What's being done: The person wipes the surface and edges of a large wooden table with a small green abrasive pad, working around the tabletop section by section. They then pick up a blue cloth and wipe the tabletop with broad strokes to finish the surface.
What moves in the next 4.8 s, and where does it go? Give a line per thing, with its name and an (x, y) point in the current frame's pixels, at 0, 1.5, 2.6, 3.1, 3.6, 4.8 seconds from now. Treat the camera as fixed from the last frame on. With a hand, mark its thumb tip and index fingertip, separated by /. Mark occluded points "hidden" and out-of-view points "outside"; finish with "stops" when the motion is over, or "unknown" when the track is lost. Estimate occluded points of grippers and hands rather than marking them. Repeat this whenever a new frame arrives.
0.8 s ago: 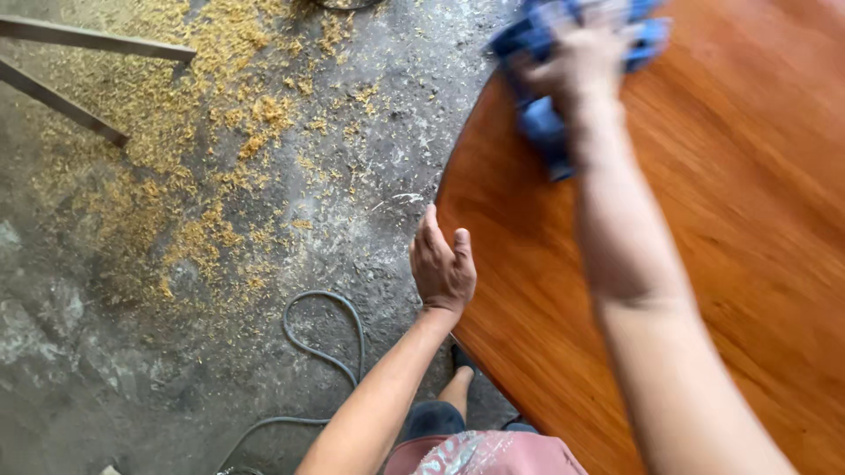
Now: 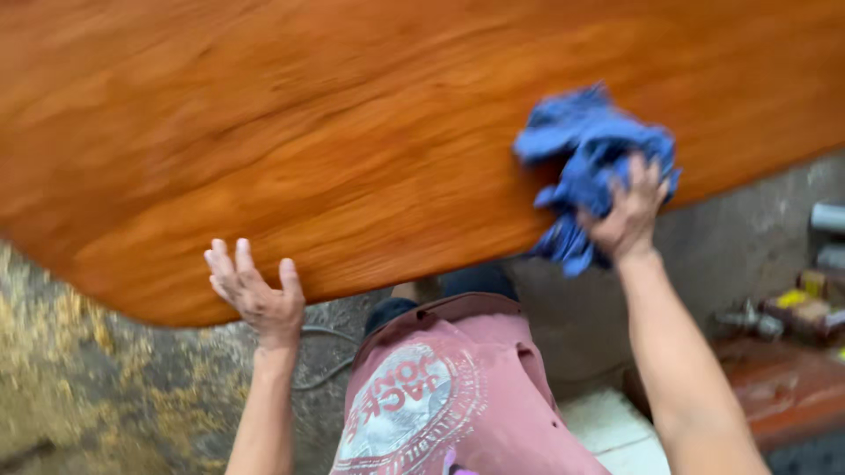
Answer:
blue cloth: (594, 169) (624, 55) outside outside outside hidden
left hand: (288, 260)/(243, 240) (604, 107)/(587, 39) (675, 16)/outside (681, 5)/outside outside (696, 8)/outside
right hand: (576, 202)/(607, 173) (590, 101)/(614, 28) outside outside outside unknown

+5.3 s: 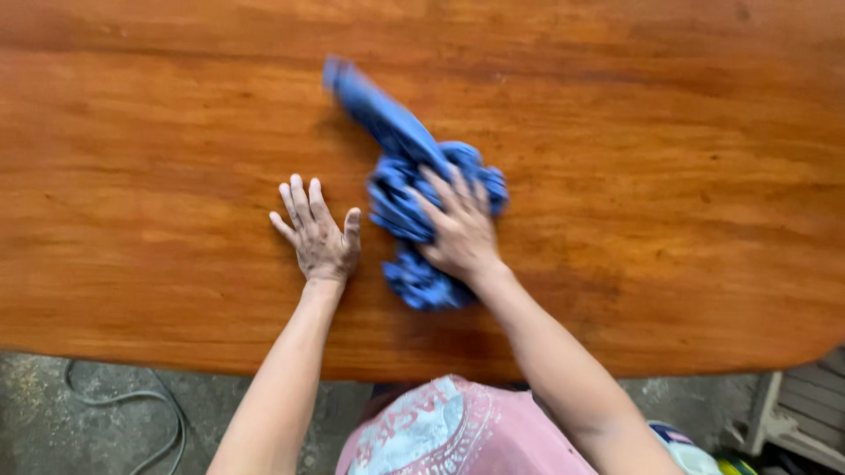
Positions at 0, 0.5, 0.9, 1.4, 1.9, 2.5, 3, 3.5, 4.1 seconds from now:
blue cloth: (422, 205) (747, 189) (411, 185) (837, 251) outside hidden hidden outside (735, 309)
left hand: (357, 210)/(312, 182) (373, 214)/(316, 184) (338, 215)/(303, 190) (372, 188)/(330, 169) (473, 170)/(435, 121) (484, 187)/(445, 134) (488, 182)/(452, 131) (472, 174)/(440, 124) (497, 175)/(468, 122)
right hand: (423, 239)/(414, 192) (758, 142)/(802, 136) (415, 236)/(410, 187) (807, 234)/outside (451, 23)/outside unknown

